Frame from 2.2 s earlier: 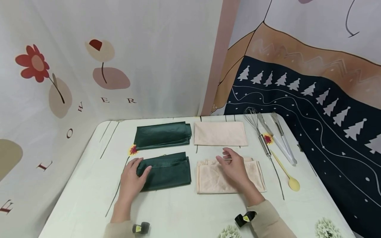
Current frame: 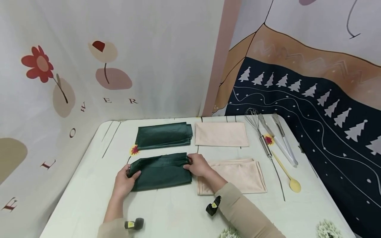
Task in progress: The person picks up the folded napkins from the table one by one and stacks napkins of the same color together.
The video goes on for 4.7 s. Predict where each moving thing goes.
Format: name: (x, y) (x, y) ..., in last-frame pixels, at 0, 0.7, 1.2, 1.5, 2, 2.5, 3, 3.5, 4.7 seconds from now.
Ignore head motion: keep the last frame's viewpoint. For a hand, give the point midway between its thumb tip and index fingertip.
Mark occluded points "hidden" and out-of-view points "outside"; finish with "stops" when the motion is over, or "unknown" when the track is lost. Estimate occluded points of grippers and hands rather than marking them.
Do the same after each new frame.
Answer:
folded dark green napkin: (161, 171) (159, 172) (159, 172) (159, 170) (162, 159) (165, 147) (165, 140) (165, 136) (163, 133)
left hand: (132, 170) (130, 169) (129, 176) (129, 173) (134, 159) (137, 147) (138, 141) (137, 135) (145, 134)
right hand: (180, 165) (173, 167) (176, 168) (180, 166) (183, 154) (184, 143) (183, 134) (183, 129) (199, 133)

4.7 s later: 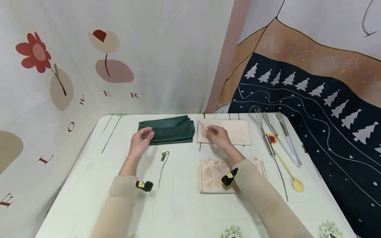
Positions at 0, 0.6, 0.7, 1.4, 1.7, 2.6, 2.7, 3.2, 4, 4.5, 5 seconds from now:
left hand: (146, 130) (160, 145) (162, 146) (170, 156) (176, 159) (197, 162) (199, 162) (203, 169) (202, 171) (198, 166) (203, 176)
right hand: (202, 130) (214, 141) (216, 143) (231, 153) (242, 154) (255, 162) (255, 162) (253, 169) (251, 172) (255, 178) (256, 181)

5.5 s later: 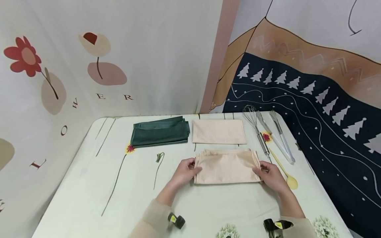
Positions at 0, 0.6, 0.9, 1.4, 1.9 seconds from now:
folded peach satin napkin: (227, 167) (224, 153) (223, 148) (221, 135) (220, 129)
left hand: (196, 167) (192, 150) (192, 143) (192, 132) (191, 127)
right hand: (248, 168) (244, 154) (242, 148) (240, 134) (239, 130)

